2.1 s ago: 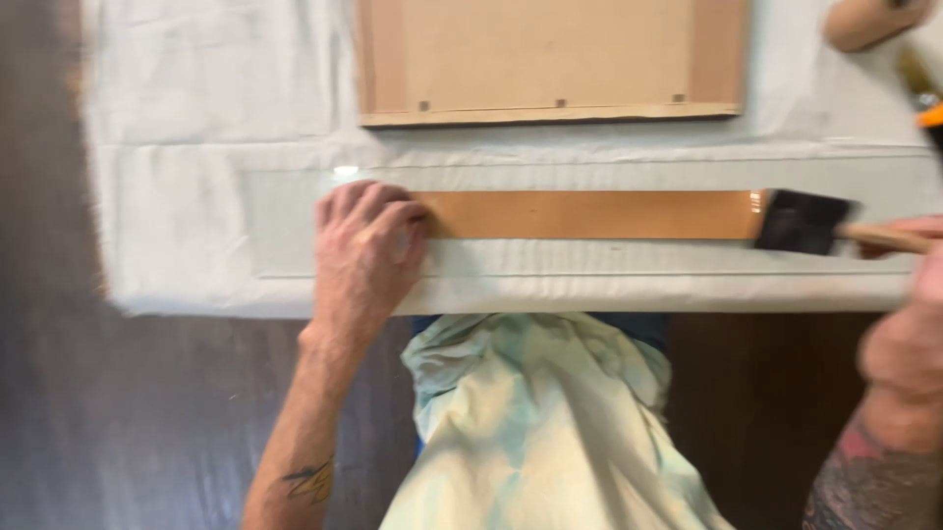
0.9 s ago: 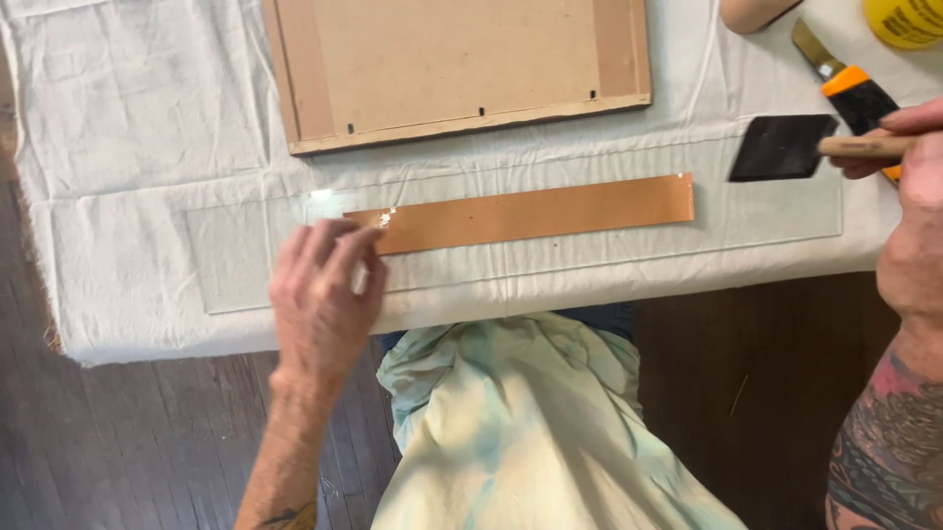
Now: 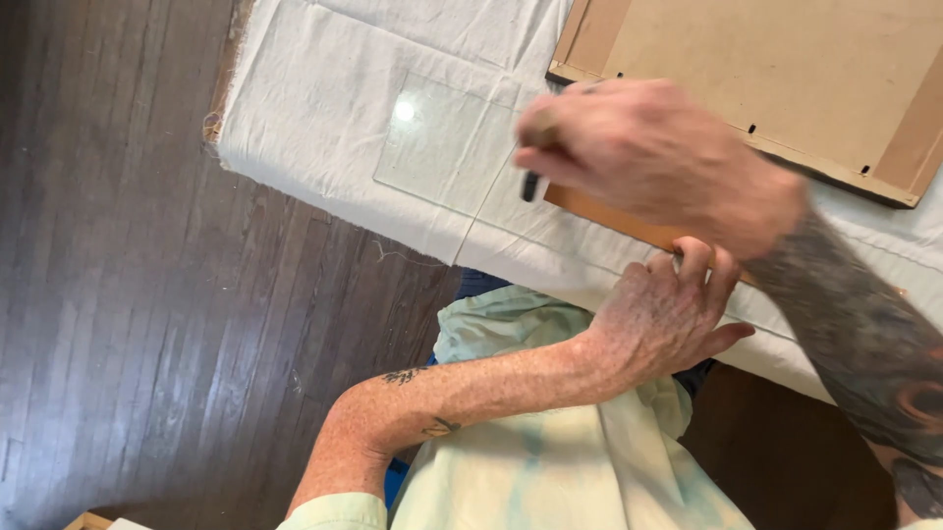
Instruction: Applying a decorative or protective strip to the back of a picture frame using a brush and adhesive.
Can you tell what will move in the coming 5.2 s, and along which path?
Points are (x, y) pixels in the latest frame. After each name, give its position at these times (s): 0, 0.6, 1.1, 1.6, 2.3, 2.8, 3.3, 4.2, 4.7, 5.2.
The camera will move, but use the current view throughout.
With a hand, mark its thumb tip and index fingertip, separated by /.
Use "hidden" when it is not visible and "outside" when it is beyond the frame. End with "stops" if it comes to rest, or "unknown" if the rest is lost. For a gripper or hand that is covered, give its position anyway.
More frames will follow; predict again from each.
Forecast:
black foam brush with wooden handle: (535, 165) (558, 149) hidden hidden hidden hidden hidden hidden hidden hidden
brown paper tape strip: (693, 244) (707, 238) (718, 236) (745, 249) (759, 259) (769, 278) (786, 236) (751, 119) stops
left hand: (750, 331)/(709, 258) (738, 324)/(710, 247) (694, 281)/(712, 227) (689, 244)/(719, 241) (702, 243)/(721, 243) (649, 231)/(690, 201) (558, 176)/(578, 143) (575, 48)/(585, 1) (570, 50)/(583, 2) (568, 56)/(582, 10)
right hand: (531, 165)/(546, 153) (562, 141)/(575, 135) unknown

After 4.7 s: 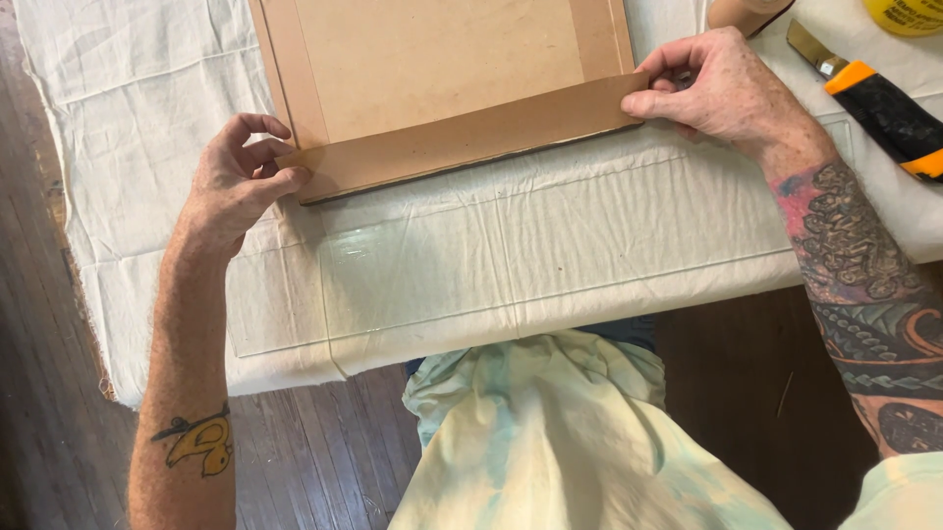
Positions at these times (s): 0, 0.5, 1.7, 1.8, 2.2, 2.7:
right hand: (623, 104)/(636, 101) (623, 108)/(634, 99) (625, 115)/(631, 98) (625, 116)/(635, 98) (658, 85)/(676, 53) (645, 110)/(665, 86)

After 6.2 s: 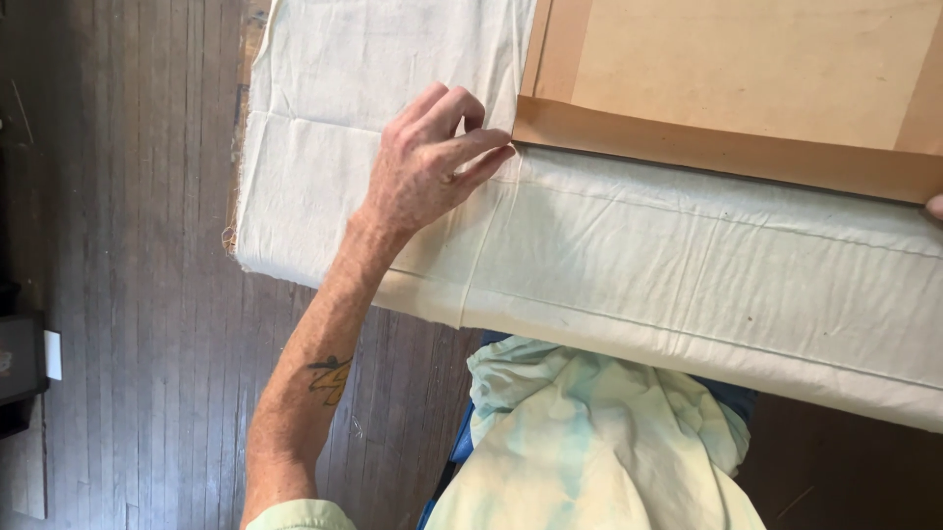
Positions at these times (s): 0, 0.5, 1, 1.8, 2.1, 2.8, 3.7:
brown paper tape strip: (734, 152) (733, 158) (726, 163) (734, 160) (721, 159) (709, 162) (726, 161)
left hand: (515, 147)/(503, 138) (516, 137)/(511, 143) (514, 139)/(514, 136) (589, 210)/(584, 152) (599, 204)/(613, 155) (613, 201)/(611, 156) (660, 222)/(681, 165)

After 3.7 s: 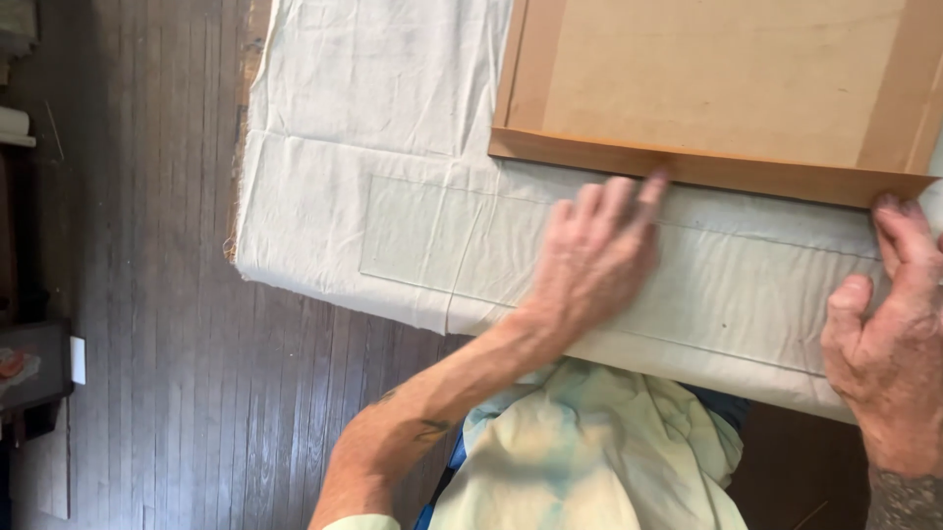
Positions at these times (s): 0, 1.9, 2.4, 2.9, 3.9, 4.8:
brown paper tape strip: (704, 168) (687, 156) stops
small black cloth: hidden outside (935, 215) (919, 194) (759, 179) (757, 186)
left hand: (641, 228)/(657, 172) outside/(859, 507) (542, 273)/(552, 243) (503, 246)/(511, 216) (462, 232)/(463, 203) (379, 239)/(378, 218)
right hand: (867, 277)/(891, 212) outside (916, 216)/(929, 195) (902, 206)/(906, 186) (767, 183)/(766, 166) (727, 179)/(732, 159)

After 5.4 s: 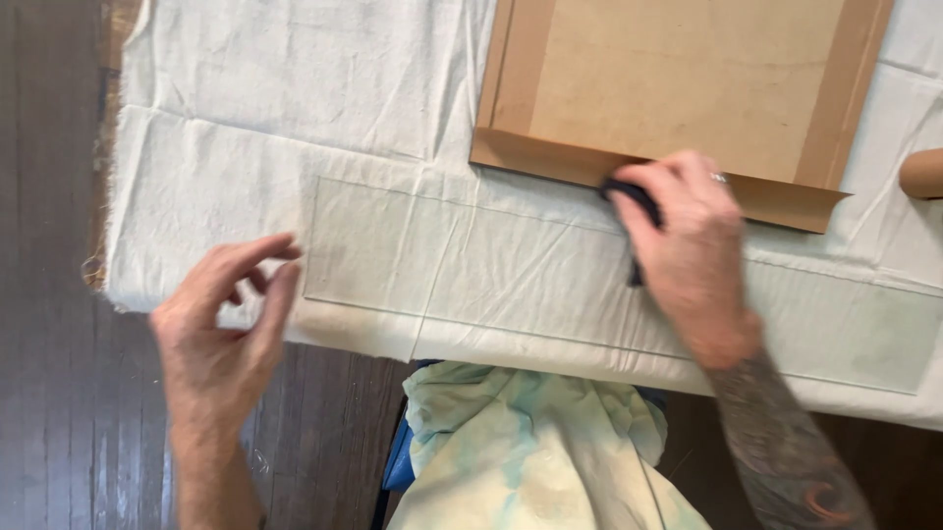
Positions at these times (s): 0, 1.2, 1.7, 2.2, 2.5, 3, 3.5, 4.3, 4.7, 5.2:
small black cloth: (631, 200) (497, 170) (492, 154) (493, 163) (521, 160) (767, 215) (779, 206) (556, 157) (787, 208) (823, 217)
left hand: (298, 269)/(290, 241) (272, 282)/(261, 246) (282, 288)/(272, 248) (313, 286)/(309, 250) (374, 277)/(372, 240) (423, 271)/(424, 231) (435, 269)/(437, 232) (417, 283)/(420, 246) (455, 279)/(460, 244) (476, 282)/(481, 247)
right hand: (610, 194)/(619, 175) (496, 172)/(503, 155) (490, 169)/(489, 149) (492, 175)/(483, 150) (535, 167)/(516, 152) (758, 225)/(765, 201) (769, 216)/(774, 193) (559, 183)/(550, 148) (773, 225)/(781, 197) (818, 233)/(826, 201)

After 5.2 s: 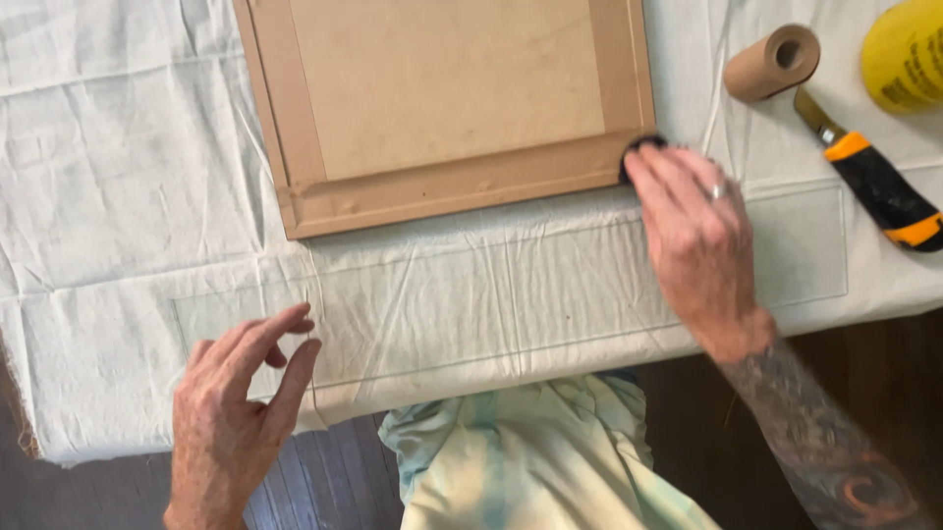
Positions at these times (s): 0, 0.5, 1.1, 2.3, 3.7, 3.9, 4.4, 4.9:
small black cloth: (639, 158) (638, 138) (600, 138) (290, 176) (271, 208) (270, 207) (290, 216) (275, 187)
left hand: (315, 343)/(309, 309) (317, 344)/(315, 309) (289, 362)/(286, 322) (223, 386)/(208, 352) (257, 369)/(225, 338) (288, 300)/(237, 265) (316, 276)/(267, 242) (312, 275)/(271, 239)
right hand: (644, 173)/(633, 142) (643, 170)/(629, 138) (571, 199)/(558, 144) (306, 205)/(282, 195) (273, 214)/(270, 206) (278, 215)/(267, 203) (306, 192)/(274, 196) (288, 197)/(268, 187)

